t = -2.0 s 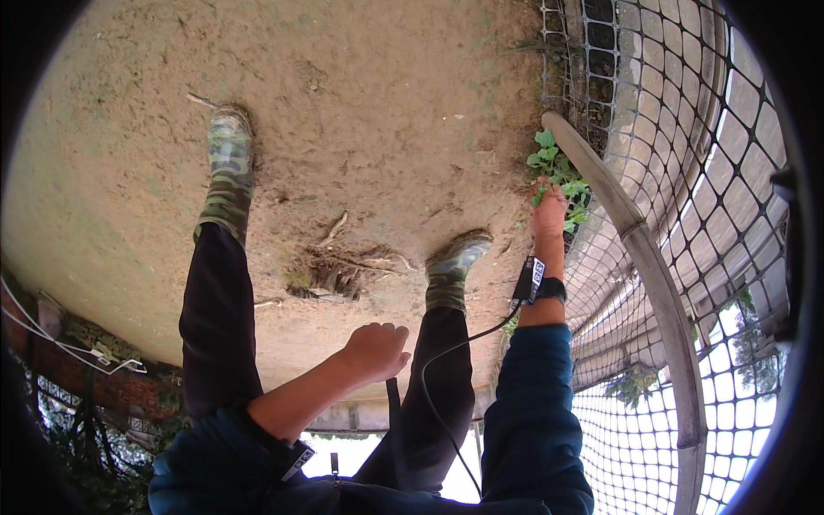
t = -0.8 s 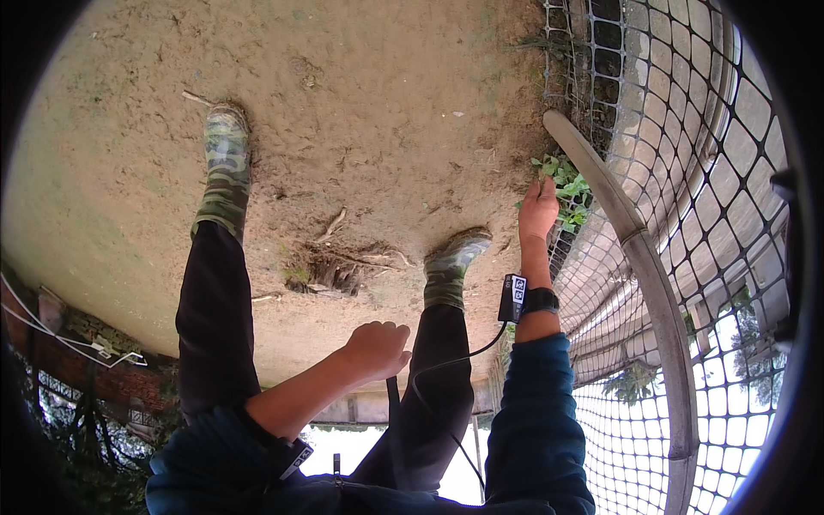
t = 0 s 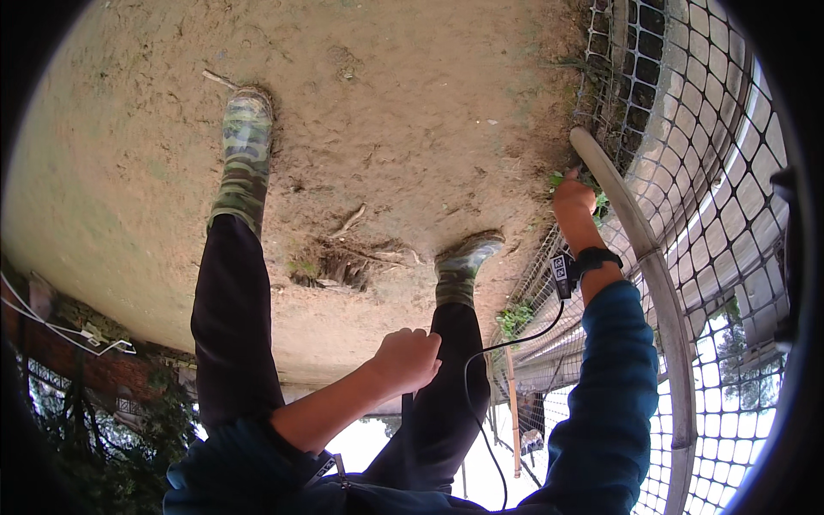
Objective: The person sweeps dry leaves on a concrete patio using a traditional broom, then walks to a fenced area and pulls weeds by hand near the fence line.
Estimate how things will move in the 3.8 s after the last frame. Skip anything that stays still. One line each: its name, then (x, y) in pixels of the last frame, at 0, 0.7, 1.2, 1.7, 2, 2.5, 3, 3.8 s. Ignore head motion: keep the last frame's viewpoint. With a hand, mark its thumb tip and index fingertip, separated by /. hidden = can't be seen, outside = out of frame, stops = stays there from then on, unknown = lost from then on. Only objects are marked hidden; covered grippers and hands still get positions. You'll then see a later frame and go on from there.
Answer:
bunch of green leafy weeds: (559, 180) (551, 187) (562, 166) (564, 168) (564, 173) (579, 189) (528, 209) (549, 188)
right hand: (564, 194)/(578, 166) (556, 187)/(566, 172) (564, 166)/(571, 174) (564, 161)/(575, 171) (566, 163)/(575, 172) (568, 189)/(574, 190) (513, 229)/(523, 224) (555, 208)/(576, 184)

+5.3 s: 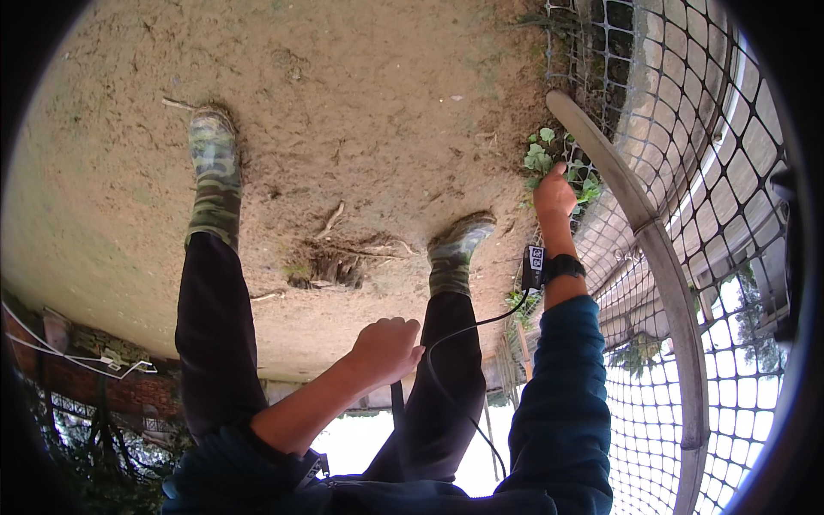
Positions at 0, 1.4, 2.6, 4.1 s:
bunch of green leafy weeds: (537, 164) (539, 163) (534, 172) (538, 198)
right hand: (549, 183)/(561, 169) (548, 169)/(562, 159) (552, 175)/(558, 161) (556, 208)/(555, 190)

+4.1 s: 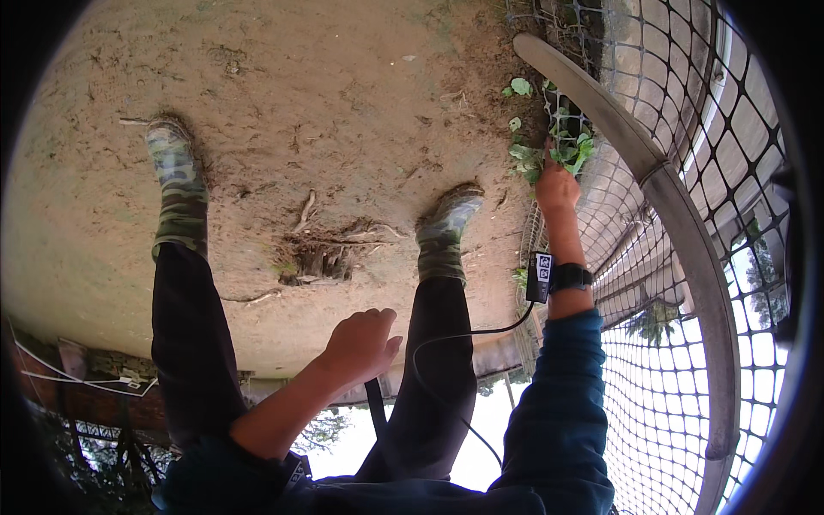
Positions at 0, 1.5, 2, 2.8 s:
bunch of green leafy weeds: (528, 162) (529, 161) (528, 161) (517, 180)
right hand: (549, 171)/(547, 151) (539, 146)/(545, 148) (539, 146)/(543, 149) (538, 179)/(543, 179)

